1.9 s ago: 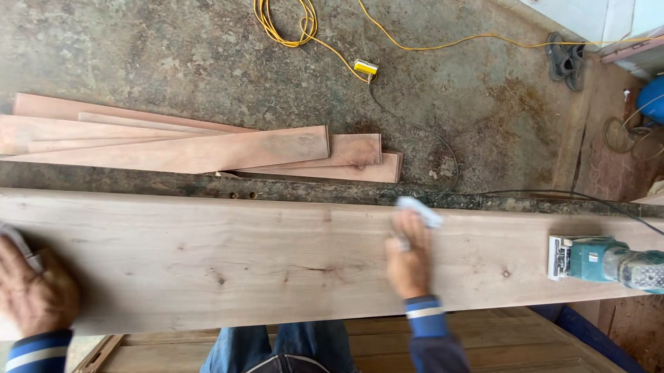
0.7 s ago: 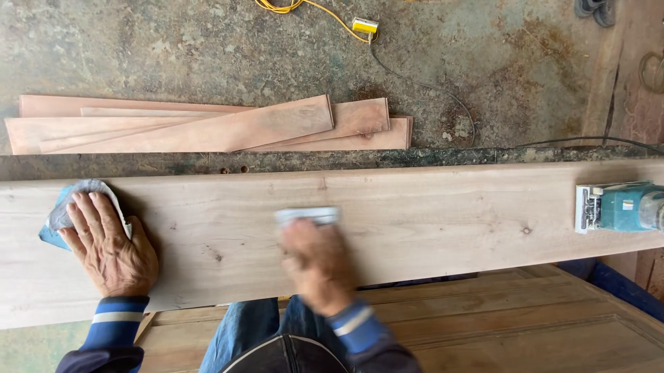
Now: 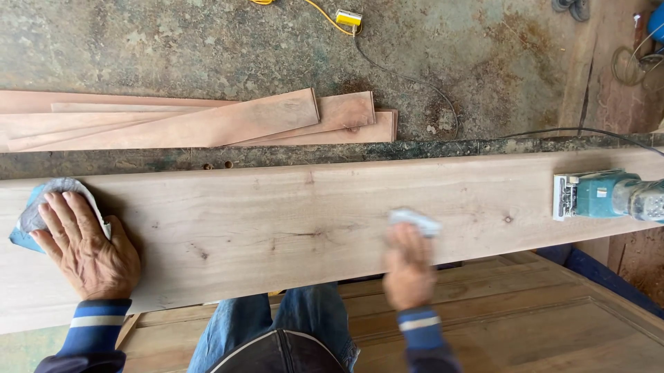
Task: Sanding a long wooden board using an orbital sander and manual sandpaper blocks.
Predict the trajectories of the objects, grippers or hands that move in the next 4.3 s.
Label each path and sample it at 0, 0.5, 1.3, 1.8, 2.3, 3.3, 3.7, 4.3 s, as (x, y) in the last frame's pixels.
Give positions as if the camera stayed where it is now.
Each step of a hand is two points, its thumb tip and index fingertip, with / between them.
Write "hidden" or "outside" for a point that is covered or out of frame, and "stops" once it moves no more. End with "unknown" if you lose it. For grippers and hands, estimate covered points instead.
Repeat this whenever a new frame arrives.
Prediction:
crumpled blue-grey sandpaper pad: (58, 212) (41, 236) (62, 292) (44, 311) (47, 303) (124, 233) (183, 230) (441, 235)
pale blue folded sandpaper block: (414, 226) (271, 233) (324, 224) (297, 234) (345, 251) (366, 227) (429, 229) (480, 263)
left hand: (116, 222)/(70, 194) (102, 237)/(51, 215) (117, 268)/(64, 264) (102, 286)/(43, 282) (102, 282)/(42, 274) (157, 260)/(135, 223) (187, 266)/(213, 230) (428, 266)/(452, 250)
right hand: (394, 249)/(390, 232) (270, 268)/(260, 248) (346, 254)/(323, 247) (321, 264)/(297, 256) (368, 271)/(334, 275) (354, 259)/(351, 237) (407, 238)/(419, 221) (461, 257)/(471, 247)

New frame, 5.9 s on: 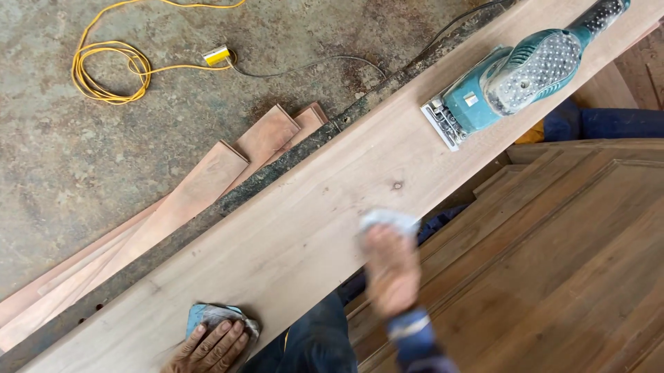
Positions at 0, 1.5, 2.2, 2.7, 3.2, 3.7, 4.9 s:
crumpled blue-grey sandpaper pad: (223, 329) (452, 169) (219, 338) (214, 328) (220, 324) (224, 322) (367, 143)
pale blue folded sandpaper block: (389, 228) (533, 146) (447, 135) (382, 169) (289, 212) (251, 241) (456, 143)
left hand: (238, 352)/(247, 330) (448, 206)/(469, 173) outside/(237, 331) (239, 363)/(234, 323) (242, 368)/(237, 321) (245, 360)/(250, 318) (361, 173)/(390, 145)
right hand: (395, 242)/(387, 226) (504, 147)/(510, 137) (402, 153)/(399, 144) (363, 197)/(362, 180) (289, 237)/(282, 218) (264, 253)/(253, 230) (438, 161)/(439, 140)

